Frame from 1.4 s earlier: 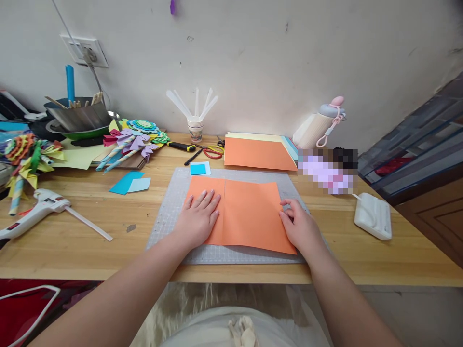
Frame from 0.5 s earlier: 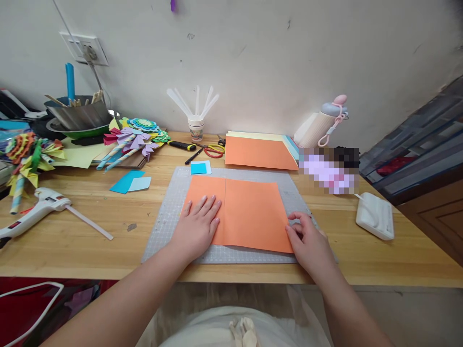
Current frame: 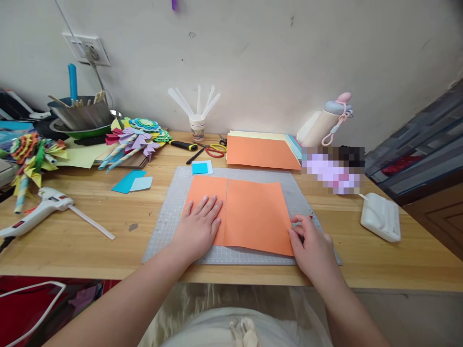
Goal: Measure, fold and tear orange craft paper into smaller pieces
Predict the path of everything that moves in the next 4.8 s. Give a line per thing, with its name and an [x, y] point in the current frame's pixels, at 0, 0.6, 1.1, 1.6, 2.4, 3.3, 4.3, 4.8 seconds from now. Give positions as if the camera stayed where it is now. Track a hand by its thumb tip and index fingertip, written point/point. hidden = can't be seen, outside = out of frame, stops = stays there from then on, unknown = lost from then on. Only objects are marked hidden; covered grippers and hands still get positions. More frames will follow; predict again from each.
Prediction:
large orange paper sheet: [256, 216] [258, 218] [258, 218] [259, 219] [265, 219] [259, 198] stops
small orange paper piece: hidden hidden hidden hidden [205, 210] [202, 207] [225, 197] [218, 230]
right hand: [293, 231]/[291, 224] [294, 232]/[292, 227] [295, 235]/[293, 229] [293, 235]/[293, 230] [303, 233]/[304, 229] [220, 250]/[211, 242] [253, 232]/[284, 205] [242, 256]/[228, 252]

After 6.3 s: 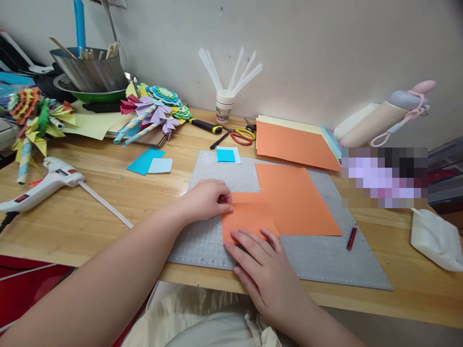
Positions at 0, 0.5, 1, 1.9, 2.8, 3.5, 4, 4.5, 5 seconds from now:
left hand: [230, 208]/[227, 207] [230, 208]/[226, 205] [230, 208]/[225, 205] [226, 196]/[228, 197] [226, 196]/[228, 197] [226, 196]/[228, 198] [226, 197]/[228, 198] [228, 204]/[229, 198] [227, 204]/[228, 199]

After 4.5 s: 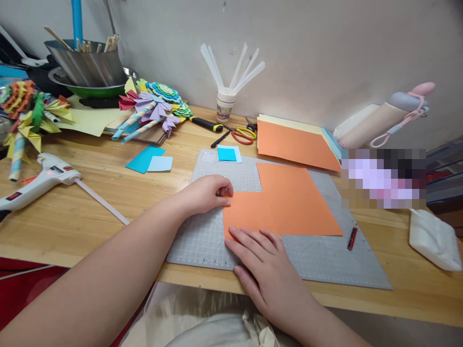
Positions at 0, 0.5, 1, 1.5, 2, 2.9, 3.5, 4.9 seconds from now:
left hand: [229, 204]/[230, 197] [229, 204]/[230, 198] [229, 204]/[230, 198] [229, 198]/[230, 198] [230, 218]/[228, 178] [235, 215]/[245, 197] [258, 253]/[277, 246] [194, 261]/[219, 262]
right hand: [238, 265]/[225, 243] [240, 263]/[224, 245] [246, 281]/[227, 256] [242, 287]/[226, 253] [239, 293]/[227, 250] [309, 275]/[293, 261] [299, 258]/[279, 239] [298, 254]/[280, 243]

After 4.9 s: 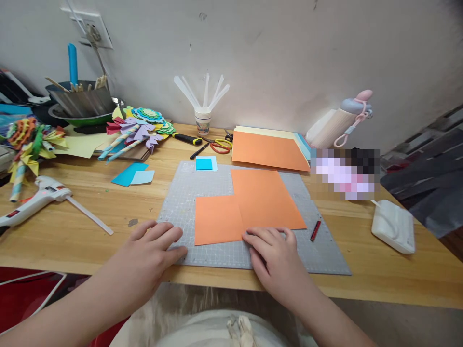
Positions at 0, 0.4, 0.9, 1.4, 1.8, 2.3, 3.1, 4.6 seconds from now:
small orange paper piece: [218, 220] [217, 217] [219, 217] [220, 218] [221, 232] [204, 194] [213, 247] [212, 220]
left hand: [162, 259]/[185, 259] [199, 250]/[214, 248] [200, 249]/[213, 249] [216, 222]/[209, 206] [215, 229]/[217, 216] [205, 208]/[197, 195] [176, 268]/[201, 255] [205, 256]/[211, 241]
right hand: [256, 248]/[242, 240] [237, 250]/[222, 247] [265, 243]/[248, 245] [270, 250]/[258, 239] [268, 246]/[259, 235] [242, 242]/[227, 214] [249, 262]/[224, 247] [220, 263]/[211, 249]

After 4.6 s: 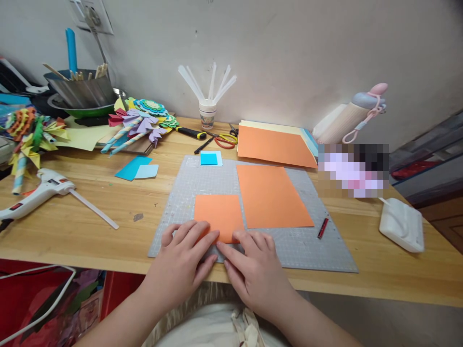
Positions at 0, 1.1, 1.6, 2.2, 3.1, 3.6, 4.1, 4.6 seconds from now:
small orange paper piece: [218, 216] [219, 217] [219, 219] [218, 219] [221, 224] [232, 250] [206, 236] [208, 223]
left hand: [212, 252]/[218, 237] [216, 252]/[221, 238] [219, 260]/[220, 248] [192, 260]/[189, 256] [213, 233]/[209, 211] [211, 242]/[213, 257] [167, 223]/[190, 226] [207, 210]/[212, 202]
right hand: [228, 259]/[218, 245] [255, 261]/[244, 247] [255, 259]/[245, 247] [255, 259]/[245, 248] [254, 259]/[248, 237] [277, 240]/[276, 220] [252, 197]/[249, 179] [258, 199]/[254, 188]

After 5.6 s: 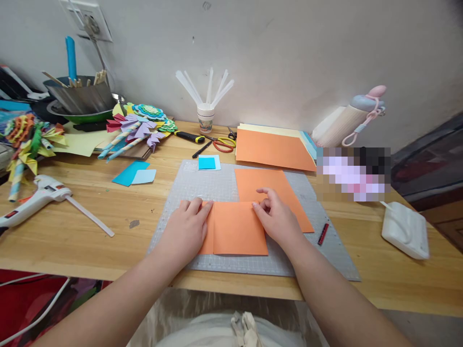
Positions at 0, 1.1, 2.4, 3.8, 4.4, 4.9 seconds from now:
small orange paper piece: [207, 231] hidden [199, 228] [195, 229] [194, 230] [201, 212]
small orange paper piece: hidden hidden [239, 229] [239, 173] [252, 143] [251, 142]
right hand: [258, 204]/[257, 195] [269, 191]/[270, 184] [261, 218]/[261, 211] [257, 178]/[254, 168] [263, 147]/[266, 142] [248, 186]/[246, 171]

